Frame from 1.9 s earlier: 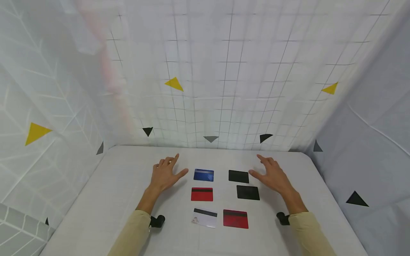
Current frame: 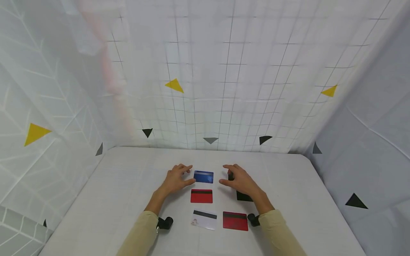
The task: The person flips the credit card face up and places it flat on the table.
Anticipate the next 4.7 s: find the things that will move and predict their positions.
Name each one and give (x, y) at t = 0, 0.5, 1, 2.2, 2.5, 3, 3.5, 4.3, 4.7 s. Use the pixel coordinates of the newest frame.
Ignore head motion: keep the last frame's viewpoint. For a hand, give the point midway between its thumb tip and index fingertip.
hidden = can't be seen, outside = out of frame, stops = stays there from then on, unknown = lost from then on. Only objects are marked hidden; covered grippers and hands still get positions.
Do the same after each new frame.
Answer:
right hand: (225, 174) (221, 176) (218, 178) (217, 180) (217, 180) (217, 180) (217, 180) (217, 177) (217, 174)

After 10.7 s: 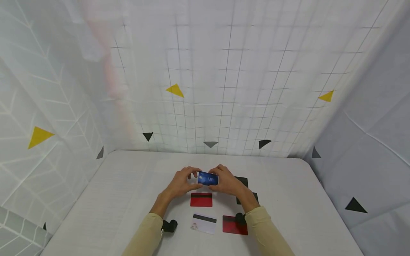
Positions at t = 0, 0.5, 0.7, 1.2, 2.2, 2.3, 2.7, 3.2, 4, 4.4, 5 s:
right hand: (212, 181) (214, 181) (215, 182) (215, 183) (216, 185) (216, 184) (216, 184) (216, 185) (216, 184) (217, 183) (229, 180)

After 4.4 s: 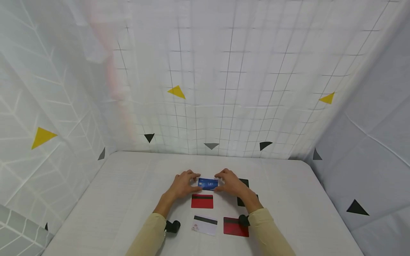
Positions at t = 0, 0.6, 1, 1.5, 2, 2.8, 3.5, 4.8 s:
left hand: (205, 183) (213, 182) (217, 182) (226, 182) (232, 183) (235, 183) stops
right hand: (218, 184) (230, 181) (241, 181) (247, 183) stops

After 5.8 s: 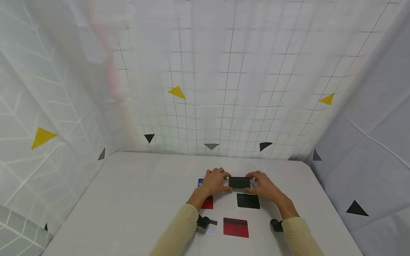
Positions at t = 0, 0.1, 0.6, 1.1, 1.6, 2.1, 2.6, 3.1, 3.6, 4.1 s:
right hand: (249, 184) (249, 184) (248, 180) (244, 177) (241, 178) (241, 177) (240, 177) (241, 177) (239, 178) (237, 179)

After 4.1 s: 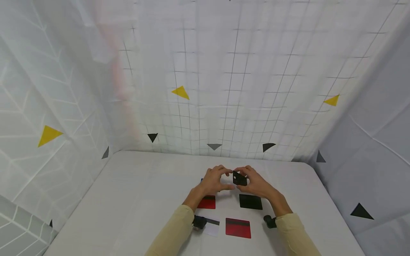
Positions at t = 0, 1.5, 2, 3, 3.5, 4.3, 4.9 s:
left hand: (238, 180) (234, 183) (233, 185) (233, 186) (233, 184) (225, 183) (210, 190)
right hand: (239, 179) (244, 186) (244, 187) (245, 187) (245, 185) (234, 187) (221, 197)

